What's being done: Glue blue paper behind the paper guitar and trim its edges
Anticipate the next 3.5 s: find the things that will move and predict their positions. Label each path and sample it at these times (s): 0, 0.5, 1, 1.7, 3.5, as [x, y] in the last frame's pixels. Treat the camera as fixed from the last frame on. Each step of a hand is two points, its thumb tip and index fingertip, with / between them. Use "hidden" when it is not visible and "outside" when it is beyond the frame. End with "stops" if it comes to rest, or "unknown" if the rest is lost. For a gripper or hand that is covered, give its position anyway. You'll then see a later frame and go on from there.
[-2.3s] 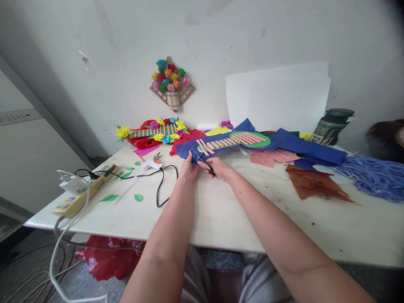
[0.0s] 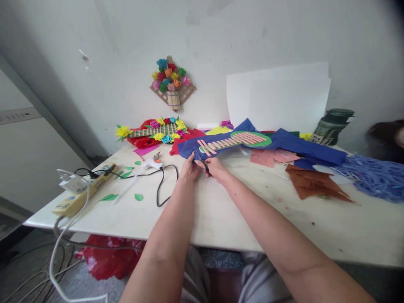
paper guitar with blue backing: [227, 142] [229, 148] [230, 147] [231, 148] [193, 128]
black-handled scissors: [203, 162] [206, 172] [205, 173] [240, 146] [218, 157]
left hand: [195, 153]/[197, 151] [198, 152]/[198, 151] [198, 157]/[198, 155] [206, 157]/[206, 155] [193, 148]/[188, 146]
right hand: [194, 161]/[202, 167] [197, 171]/[205, 176] [195, 169]/[203, 176] [228, 149]/[232, 151] [212, 158]/[214, 160]

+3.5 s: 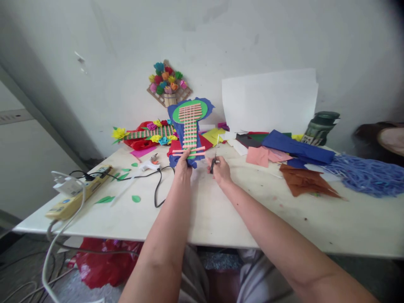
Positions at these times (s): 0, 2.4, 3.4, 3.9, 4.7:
paper guitar with blue backing: [190, 130] [174, 131] [175, 130] [176, 132] [181, 131]
black-handled scissors: [215, 157] [199, 170] [201, 168] [202, 168] [205, 166]
right hand: [209, 159]/[211, 160] [189, 164]/[194, 171] [192, 161]/[196, 170] [192, 164]/[199, 171] [196, 162]/[200, 168]

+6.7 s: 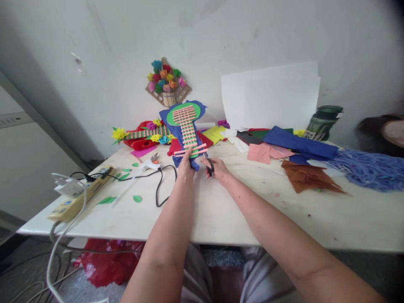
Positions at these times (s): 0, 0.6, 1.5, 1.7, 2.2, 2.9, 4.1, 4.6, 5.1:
paper guitar with blue backing: [187, 130] [191, 130] [200, 130] [206, 130] [213, 131] [209, 128] [215, 127] [213, 134] [206, 140]
black-handled scissors: [209, 162] [210, 162] [229, 152] [230, 149] [231, 145] [229, 140] [226, 133] [228, 136] [220, 139]
left hand: [192, 148]/[190, 149] [194, 148]/[192, 148] [200, 149]/[197, 150] [204, 151]/[202, 151] [210, 152]/[207, 151] [210, 150]/[206, 149] [210, 149]/[211, 148] [198, 148]/[206, 151] [203, 152]/[203, 152]
right hand: [200, 158]/[203, 165] [200, 158]/[205, 164] [219, 148]/[224, 151] [221, 147]/[224, 149] [221, 145]/[224, 144] [220, 141]/[225, 140] [219, 137]/[222, 134] [222, 142]/[224, 138] [217, 147]/[216, 142]

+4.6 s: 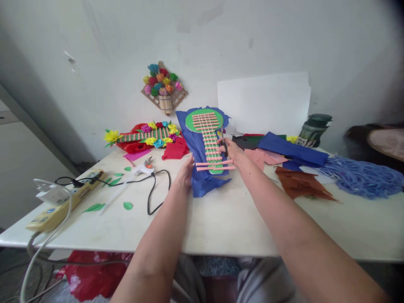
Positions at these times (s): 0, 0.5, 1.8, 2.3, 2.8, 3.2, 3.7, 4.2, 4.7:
paper guitar with blue backing: [209, 139] [202, 146] [202, 148] stops
black-handled scissors: [223, 141] [216, 145] [222, 154] [215, 166] [221, 167] [227, 182] [224, 184] [219, 186] [217, 183]
left hand: [193, 153]/[201, 156] [198, 157]/[199, 158] [198, 169]/[198, 163] [204, 171]/[202, 168] [203, 177]/[193, 163] [200, 181]/[197, 165] [199, 182]/[199, 173] stops
right hand: [218, 148]/[219, 144] [213, 152]/[212, 147] [217, 160]/[222, 158] [212, 179]/[211, 171] [213, 171]/[217, 169] [218, 183]/[225, 186] [217, 182]/[224, 191] [209, 182]/[218, 191] [206, 181]/[214, 190]

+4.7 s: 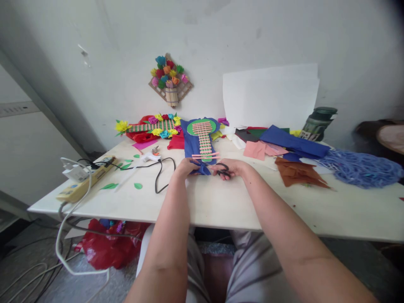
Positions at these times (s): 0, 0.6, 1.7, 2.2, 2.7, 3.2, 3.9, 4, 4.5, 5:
black-handled scissors: [217, 169] [216, 169] [214, 170] [213, 169] [215, 168] [218, 169] [217, 168] [217, 168] [226, 168] [225, 169]
left hand: [200, 168]/[200, 163] [199, 169]/[199, 164] [197, 171]/[198, 164] [197, 171]/[198, 164] [199, 171]/[198, 163] [201, 172]/[201, 166] [203, 170]/[200, 167] [204, 165]/[199, 166] [199, 162]/[191, 153] [202, 160]/[201, 159]
right hand: [207, 166]/[214, 176] [207, 171]/[215, 176] [205, 167]/[213, 174] [203, 170]/[211, 172] [207, 172]/[217, 172] [209, 170]/[218, 173] [205, 173]/[216, 171] [207, 173]/[218, 171] [217, 175]/[228, 173] [213, 174]/[225, 173]

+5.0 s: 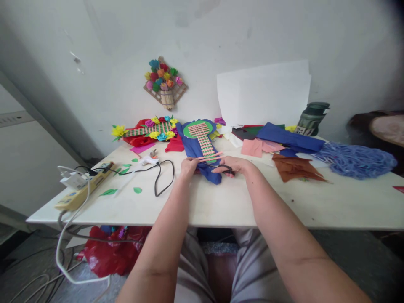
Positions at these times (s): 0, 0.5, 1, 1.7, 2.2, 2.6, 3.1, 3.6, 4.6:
left hand: [200, 161]/[199, 160] [203, 162]/[197, 162] [205, 163]/[204, 160] [205, 157]/[203, 153] [211, 163]/[207, 150] [209, 169]/[203, 145] [205, 149]/[208, 149] [206, 160]/[205, 157] [205, 164]/[205, 157]
right hand: [211, 174]/[223, 172] [211, 176]/[222, 170] [215, 173]/[226, 171] [216, 169]/[227, 168] [215, 168]/[226, 168] [215, 167]/[225, 167] [213, 168]/[224, 168] [213, 173]/[225, 171] [208, 166]/[221, 169]

